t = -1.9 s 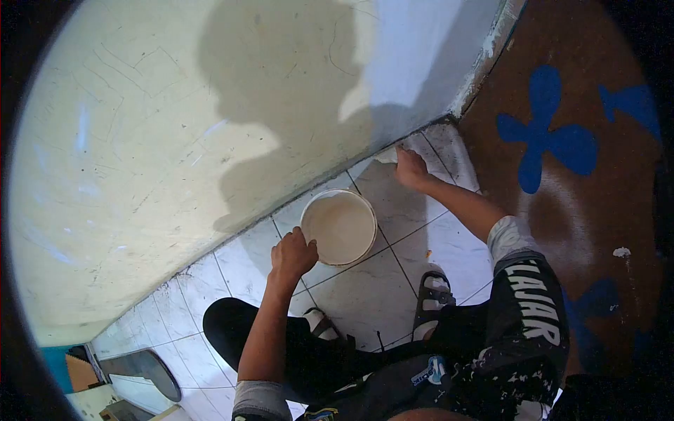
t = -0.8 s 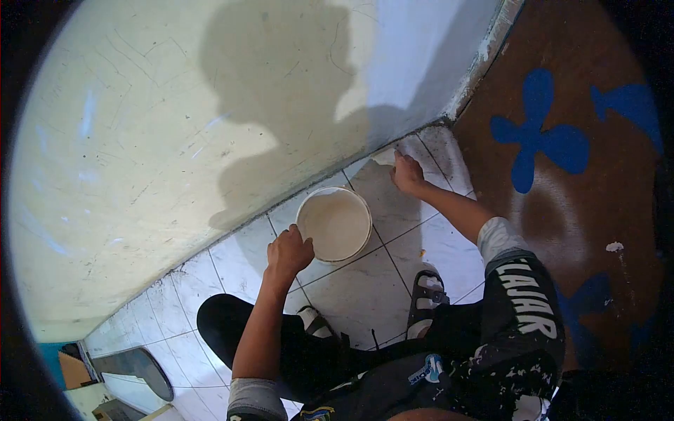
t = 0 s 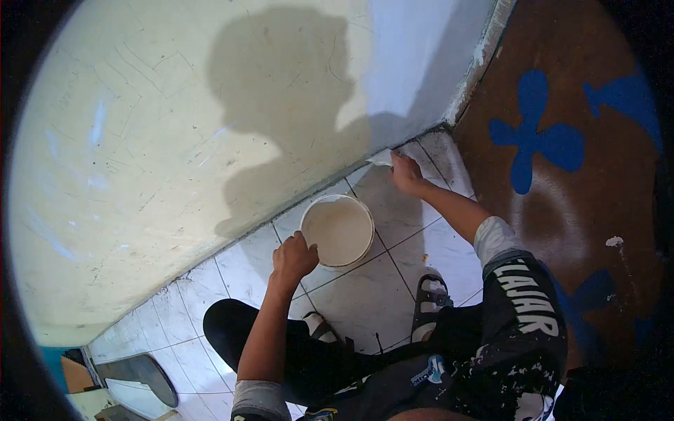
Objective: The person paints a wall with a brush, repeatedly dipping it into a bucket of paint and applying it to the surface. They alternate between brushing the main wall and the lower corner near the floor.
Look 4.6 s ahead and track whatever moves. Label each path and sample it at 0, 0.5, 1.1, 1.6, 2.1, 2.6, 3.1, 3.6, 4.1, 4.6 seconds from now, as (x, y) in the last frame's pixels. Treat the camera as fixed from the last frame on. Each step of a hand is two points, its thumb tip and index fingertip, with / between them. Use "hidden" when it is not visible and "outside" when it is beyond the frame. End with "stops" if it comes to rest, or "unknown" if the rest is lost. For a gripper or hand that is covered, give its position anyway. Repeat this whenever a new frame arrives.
white paint brush: (383, 159) (398, 82) (381, 152) (390, 150) (420, 45) (394, 108) (377, 167) (331, 249) (326, 253) (329, 247)
white paint bucket: (337, 230) (336, 230) (338, 229) (337, 229) (337, 230) (337, 231) (343, 229) (329, 252) stops
left hand: (314, 247)/(299, 243) (313, 248)/(299, 243) (315, 243)/(299, 240) (314, 246)/(299, 241) (314, 247)/(299, 242) (307, 242)/(296, 242) (310, 241)/(301, 244) (300, 257)/(290, 257) stops
right hand: (390, 168)/(394, 156) (419, 104)/(426, 92) (394, 173)/(396, 165) (399, 158)/(401, 148) (445, 69)/(452, 55) (408, 137)/(412, 129) (400, 172)/(397, 155) (350, 257)/(332, 253) (343, 253)/(348, 250) (347, 250)/(344, 243)

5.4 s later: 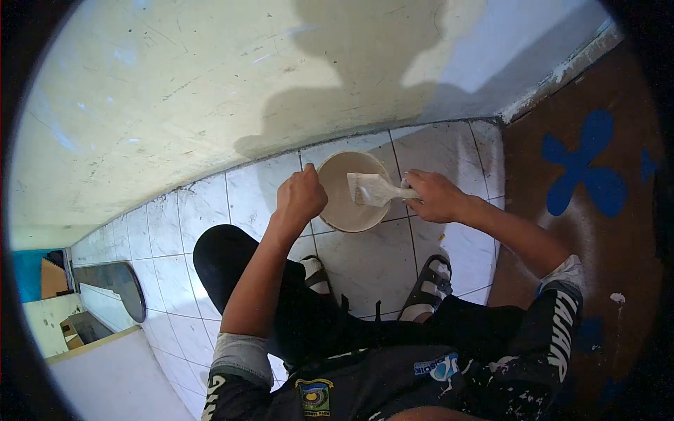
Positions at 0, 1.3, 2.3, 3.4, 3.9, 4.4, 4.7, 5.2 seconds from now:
white paint brush: (379, 191) (420, 139) (435, 105) (417, 134) (422, 133) (419, 131) (435, 107) (462, 56)
white paint bucket: (353, 192) (335, 185) stops
left hand: (313, 187)/(309, 180) (309, 176)/(298, 174) (309, 170)/(297, 165) (316, 167)/(302, 154) (315, 166)/(301, 156) (316, 167)/(302, 157) (318, 168)/(304, 158) (322, 169)/(308, 158)
right hand: (409, 201)/(408, 183) (428, 151)/(431, 158) (448, 126)/(447, 137) (424, 144)/(424, 153) (428, 146)/(429, 154) (425, 140)/(427, 149) (444, 123)/(445, 134) (473, 90)/(472, 101)

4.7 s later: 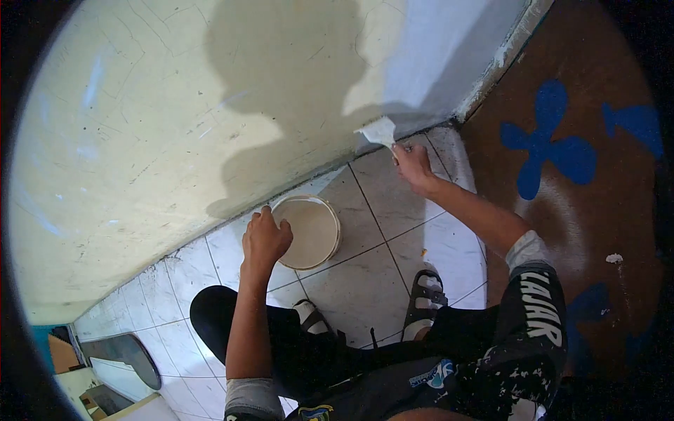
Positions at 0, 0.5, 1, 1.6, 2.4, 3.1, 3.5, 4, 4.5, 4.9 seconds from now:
white paint brush: (381, 134) (390, 81) (379, 149) (387, 105) (375, 130) (387, 99) outside (388, 130) (387, 129) outside
right hand: (394, 147)/(398, 157) (408, 112)/(409, 123) (390, 164)/(395, 170) (400, 116)/(403, 127) (388, 147)/(391, 152) (403, 112)/(406, 122) (450, 39)/(451, 57) (401, 147)/(403, 154) (397, 136)/(400, 142) (461, 30)/(460, 50)

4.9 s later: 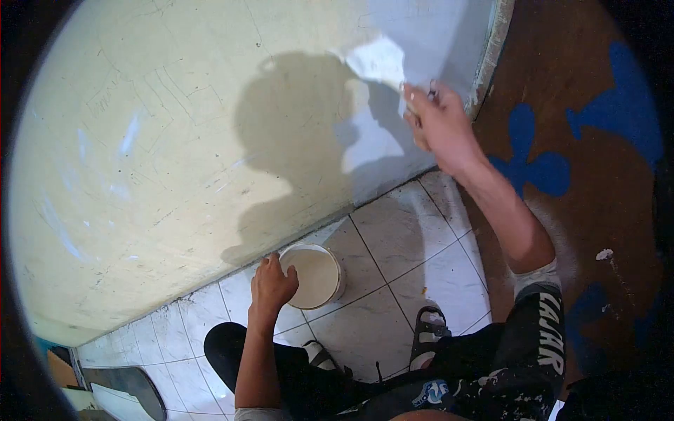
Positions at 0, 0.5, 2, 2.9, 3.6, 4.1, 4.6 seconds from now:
white paint brush: (383, 65) (370, 130) (287, 288) (304, 295) (363, 223) (356, 220) (358, 216)
white paint bucket: (310, 277) (310, 277) (296, 293) (296, 305) stops
left hand: (290, 269)/(275, 257) (288, 291)/(272, 275) (269, 307)/(270, 307) (251, 310)/(248, 308) (264, 314)/(259, 302) (264, 310)/(259, 297) (257, 312)/(254, 298)
right hand: (406, 90)/(409, 106) (385, 151)/(388, 160) (296, 296)/(287, 289) (326, 290)/(335, 292) (371, 236)/(375, 241) (364, 232)/(368, 237) (365, 233)/(369, 237)

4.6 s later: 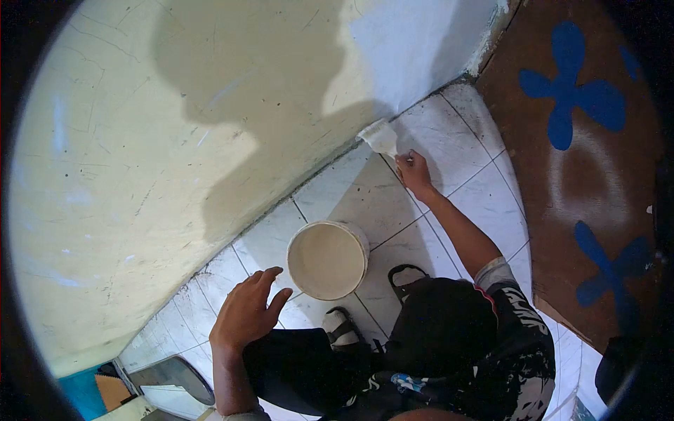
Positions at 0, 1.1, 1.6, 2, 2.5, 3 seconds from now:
white paint brush: (382, 140) (379, 131) (386, 139) (373, 117) (377, 82) (378, 144)
right hand: (394, 159)/(399, 163) (396, 150)/(398, 156) (398, 153)/(403, 159) (389, 130)/(394, 139) (395, 108)/(400, 118) (392, 157)/(397, 163)

